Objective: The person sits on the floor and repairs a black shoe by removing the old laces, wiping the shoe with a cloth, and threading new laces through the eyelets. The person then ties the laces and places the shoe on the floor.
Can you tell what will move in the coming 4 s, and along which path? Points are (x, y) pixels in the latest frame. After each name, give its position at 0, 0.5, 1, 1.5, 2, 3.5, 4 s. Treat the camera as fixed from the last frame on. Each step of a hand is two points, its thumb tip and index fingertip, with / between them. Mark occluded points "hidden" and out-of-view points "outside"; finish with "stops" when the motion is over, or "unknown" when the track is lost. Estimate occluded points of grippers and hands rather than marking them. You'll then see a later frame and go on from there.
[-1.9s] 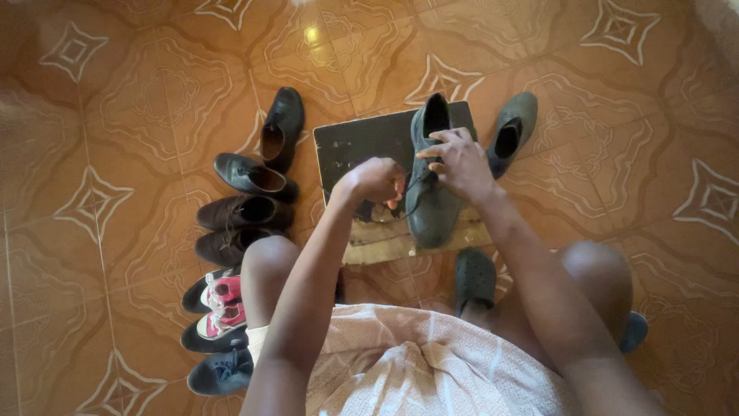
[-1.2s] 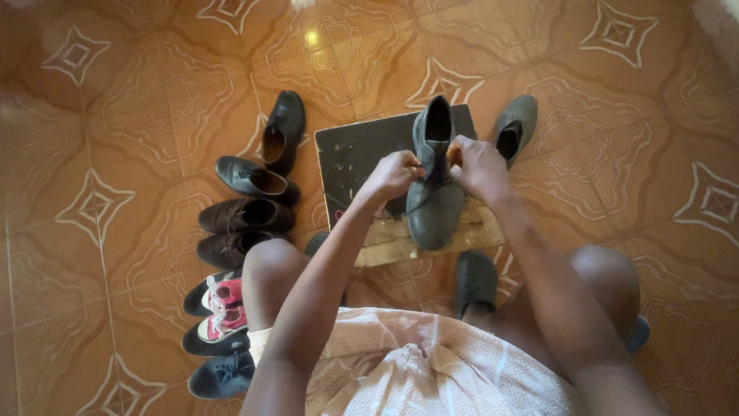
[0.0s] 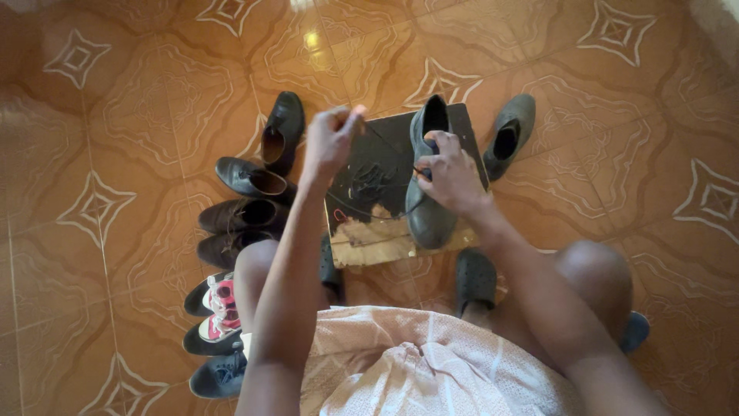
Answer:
black leather lace-up shoe: (432, 176) (434, 176) (433, 175) (432, 174) (434, 174) (428, 168) (374, 147)
black shoelace: (389, 148) (395, 156) (419, 189) (436, 180) (414, 195) (429, 174) (430, 138)
left hand: (362, 109)/(359, 134) (355, 95)/(359, 117) (411, 181)/(409, 183) (410, 173)/(412, 179) (409, 173)/(405, 182) (397, 175)/(391, 169) (428, 180)/(425, 170)
right hand: (418, 181)/(420, 171) (438, 163)/(434, 151) (443, 156)/(440, 138) (472, 178)/(471, 175) (426, 183)/(420, 155) (455, 145)/(461, 141) (428, 107)/(429, 90)

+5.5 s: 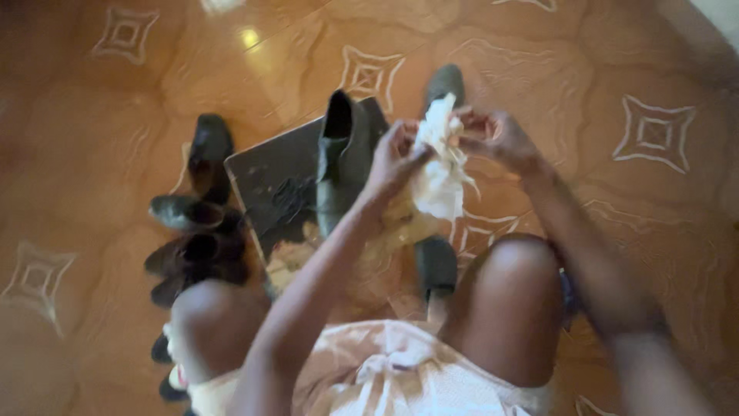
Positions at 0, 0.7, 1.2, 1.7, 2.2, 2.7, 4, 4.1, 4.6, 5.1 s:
black leather lace-up shoe: (343, 162) (411, 133) (413, 137) (408, 146) (404, 152) (407, 155) (426, 136) stops
white cloth: (440, 159) (424, 185) (413, 190) (416, 169) (424, 118) (427, 181) (489, 125) (452, 147) (481, 153) (486, 150)
left hand: (434, 148)/(428, 130) (397, 138)/(411, 109) (389, 157)/(414, 116) (407, 146)/(411, 125) (404, 173)/(405, 127) (405, 172)/(408, 127) (408, 143)/(409, 141) (411, 140)/(409, 140) (412, 140)/(410, 140) (407, 129)/(408, 140)
right hand: (454, 142)/(446, 112) (428, 220)/(416, 216) (415, 204)/(407, 188) (402, 209)/(391, 195) (433, 146)/(430, 121) (419, 179)/(417, 173) (480, 125)/(489, 123) (430, 150)/(460, 136) (488, 147)/(500, 137) (484, 155)/(501, 133)

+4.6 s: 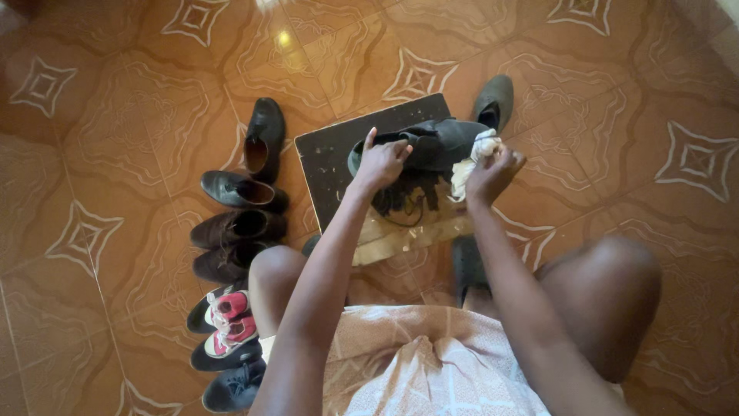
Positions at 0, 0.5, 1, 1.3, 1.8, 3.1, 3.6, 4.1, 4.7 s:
black leather lace-up shoe: (420, 146) (421, 147) (420, 147) (408, 151) (402, 164) (398, 176) (394, 164) (390, 160) (390, 167)
white cloth: (476, 159) (481, 159) (410, 183) (414, 164) (436, 163) (427, 168) stops
black shoelace: hidden hidden hidden hidden hidden (427, 160) (415, 158) (456, 104) (449, 140)
left hand: (409, 147)/(407, 147) (403, 137)/(405, 148) (401, 127)/(398, 148) (410, 153)/(405, 146) (395, 164)/(396, 154) (390, 192)/(368, 189) (386, 169)/(376, 160) (364, 169)/(362, 165) (280, 112)/(282, 95)
right hand: (483, 153)/(495, 143) (480, 161)/(495, 139) (383, 181)/(379, 170) (437, 157)/(437, 152) (448, 160)/(450, 145) (431, 178)/(426, 158) (421, 162)/(415, 154) (505, 78)/(495, 66) (492, 70)/(489, 69)

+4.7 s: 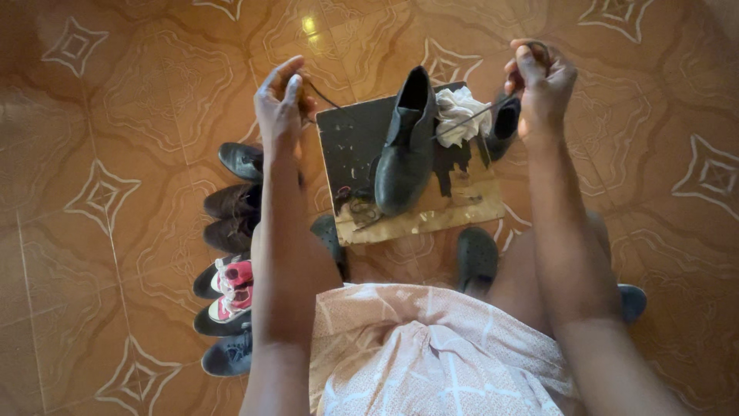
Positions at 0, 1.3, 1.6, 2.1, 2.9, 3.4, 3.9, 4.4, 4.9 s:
black shoelace: (468, 119) (434, 156) (444, 160) (453, 96) (403, 112) (416, 123) (418, 123) (417, 132) (404, 149)
left hand: (300, 77)/(303, 61) (410, 140)/(409, 121) (410, 141)/(408, 122) (388, 119)/(385, 115) (395, 118)/(406, 95) (418, 133)/(425, 111) (421, 138)/(435, 135) (404, 143)/(394, 132) (393, 147)/(388, 146)
right hand: (519, 49)/(515, 47) (434, 159)/(439, 150) (444, 159)/(443, 152) (486, 69)/(480, 65) (435, 111)/(416, 88) (418, 128)/(423, 117) (425, 108)/(417, 97) (434, 127)/(435, 121) (413, 151)/(417, 146)

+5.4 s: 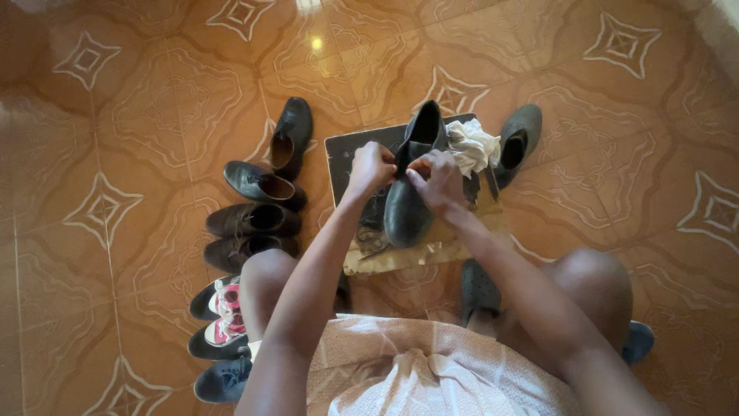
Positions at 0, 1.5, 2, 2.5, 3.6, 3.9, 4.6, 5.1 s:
black shoelace: (400, 172) (384, 134) (385, 179) (386, 132) (397, 180) (391, 147) (423, 153) (407, 117)
left hand: (392, 168)/(392, 163) (357, 109)/(366, 115) (383, 176)/(376, 171) (376, 113)/(382, 125) (394, 185)/(389, 175) (388, 117)/(385, 135) (421, 151)/(425, 148) (345, 119)/(337, 120)
right hand: (409, 173)/(413, 170) (406, 176)/(413, 150) (404, 181)/(406, 159) (408, 181)/(411, 159) (427, 177)/(423, 169) (423, 174)/(420, 169) (418, 160)/(415, 149) (476, 115)/(470, 107)

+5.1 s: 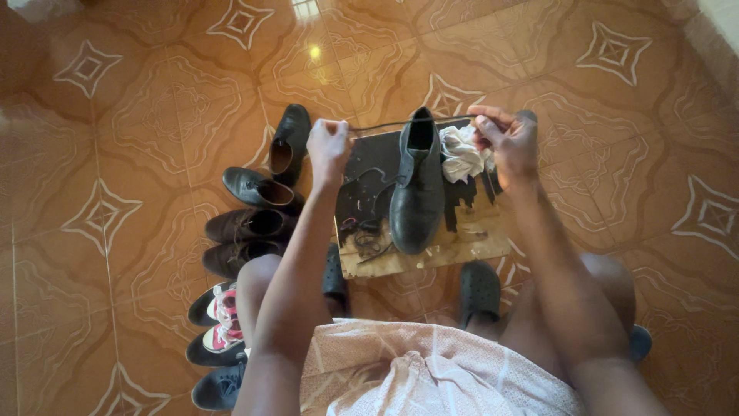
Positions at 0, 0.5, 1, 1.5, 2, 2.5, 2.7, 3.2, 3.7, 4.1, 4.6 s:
black shoelace: (406, 121) (420, 148) (417, 160) (409, 172) (414, 172) (427, 176) stops
left hand: (346, 124)/(337, 125) (411, 148)/(414, 141) (418, 162)/(417, 148) (410, 167)/(410, 166) (413, 168)/(418, 166) (417, 172)/(417, 168) (418, 172)/(419, 168) (418, 172)/(419, 165) (415, 170)/(417, 161) stops
right hand: (474, 119)/(468, 111) (431, 155)/(427, 145) (424, 164)/(423, 152) (416, 176)/(432, 170) (419, 175)/(429, 174) (431, 176)/(432, 170) (433, 175)/(434, 170) (432, 173)/(433, 170) (435, 171)/(435, 170) (436, 173)/(437, 170) (431, 171)/(430, 171)

